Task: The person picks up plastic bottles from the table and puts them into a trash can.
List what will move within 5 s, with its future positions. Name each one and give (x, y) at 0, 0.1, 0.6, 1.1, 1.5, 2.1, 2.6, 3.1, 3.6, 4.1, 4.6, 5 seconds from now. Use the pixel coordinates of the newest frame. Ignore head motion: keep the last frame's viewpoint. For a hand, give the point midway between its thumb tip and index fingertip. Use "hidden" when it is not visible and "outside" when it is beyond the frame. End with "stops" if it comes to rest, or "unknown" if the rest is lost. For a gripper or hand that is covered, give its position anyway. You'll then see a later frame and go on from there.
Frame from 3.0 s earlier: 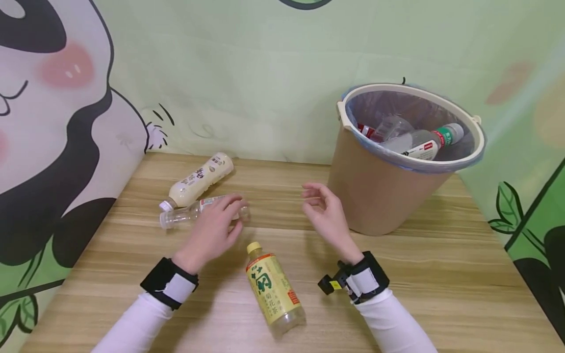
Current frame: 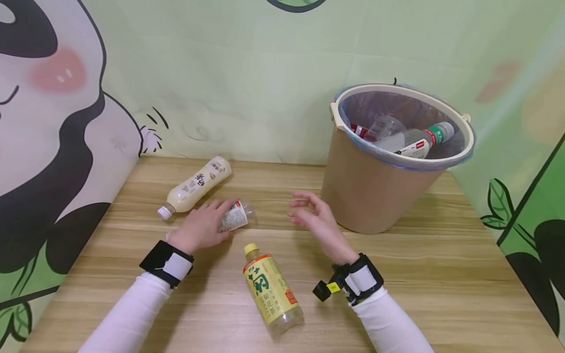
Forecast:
clear bottle with white peach label: (217, 220) (218, 219) (226, 218) (231, 218) (239, 216) (245, 211) (255, 201) (273, 198) (282, 200) (297, 202) (300, 203) (308, 199)
left hand: (237, 212) (236, 212) (240, 210) (244, 209) (250, 205) (257, 198) (259, 185) (263, 179) (264, 176) (273, 183) (271, 187) (270, 186)
right hand: (289, 200) (290, 200) (293, 200) (293, 200) (292, 201) (291, 200) (291, 199) (285, 195) (285, 192) (288, 188) (289, 189) (296, 183)

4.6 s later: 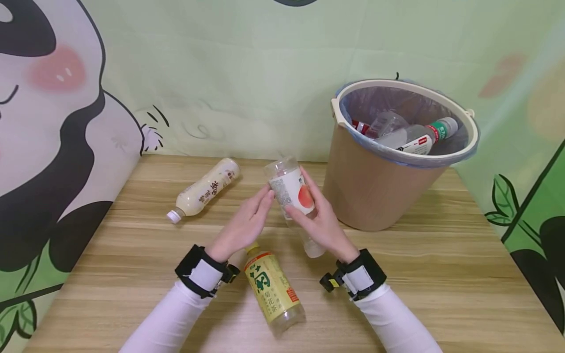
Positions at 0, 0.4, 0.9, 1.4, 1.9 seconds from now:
clear bottle with white peach label: (296, 203) (302, 199) (309, 185) (320, 149) (360, 88)
right hand: (290, 187) (296, 180) (301, 166) (313, 131) (359, 74)

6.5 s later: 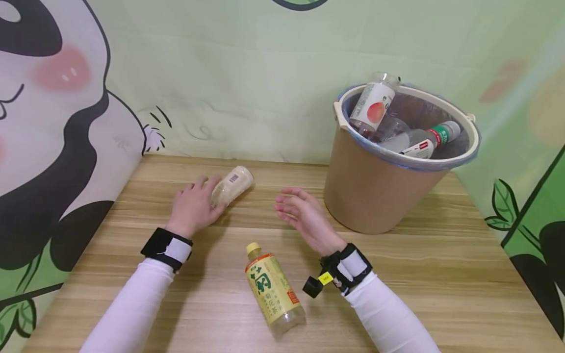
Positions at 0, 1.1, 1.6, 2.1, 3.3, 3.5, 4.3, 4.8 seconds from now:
cream-colored bottle with white cap: (219, 195) (221, 195) (230, 191) (250, 183) (282, 191) (286, 192) (295, 200) (297, 194)
left hand: (225, 190) (227, 195) (231, 192) (248, 185) (274, 187) (273, 188) (275, 194) (271, 194)
right hand: (280, 194) (281, 196) (283, 196) (284, 194) (292, 179) (294, 178) (287, 185) (288, 181)

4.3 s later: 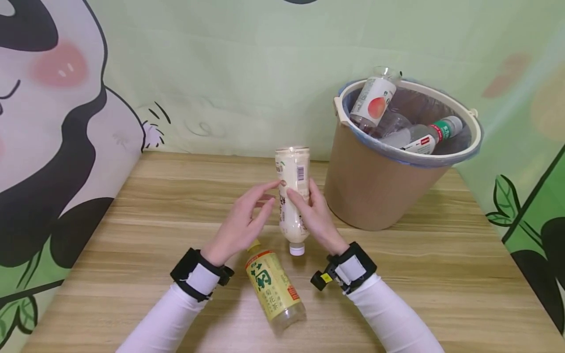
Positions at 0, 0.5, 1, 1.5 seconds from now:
cream-colored bottle with white cap: (294, 198) (297, 191) (302, 163) (332, 110)
right hand: (287, 182) (288, 178) (294, 152) (323, 101)

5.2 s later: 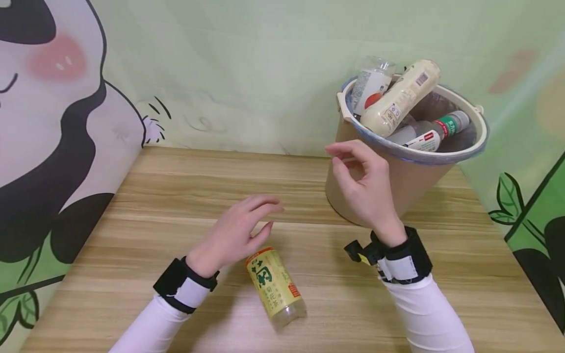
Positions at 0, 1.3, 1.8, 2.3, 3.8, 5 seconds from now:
yellow-label tea bottle with yellow cap: (274, 283) (274, 283) (273, 284) (276, 275) (264, 242) (280, 212)
left hand: (275, 214) (267, 247) (268, 268) (269, 259) (273, 237) (278, 198)
right hand: (324, 156) (299, 207) (301, 211) (305, 210) (313, 209) (305, 205)

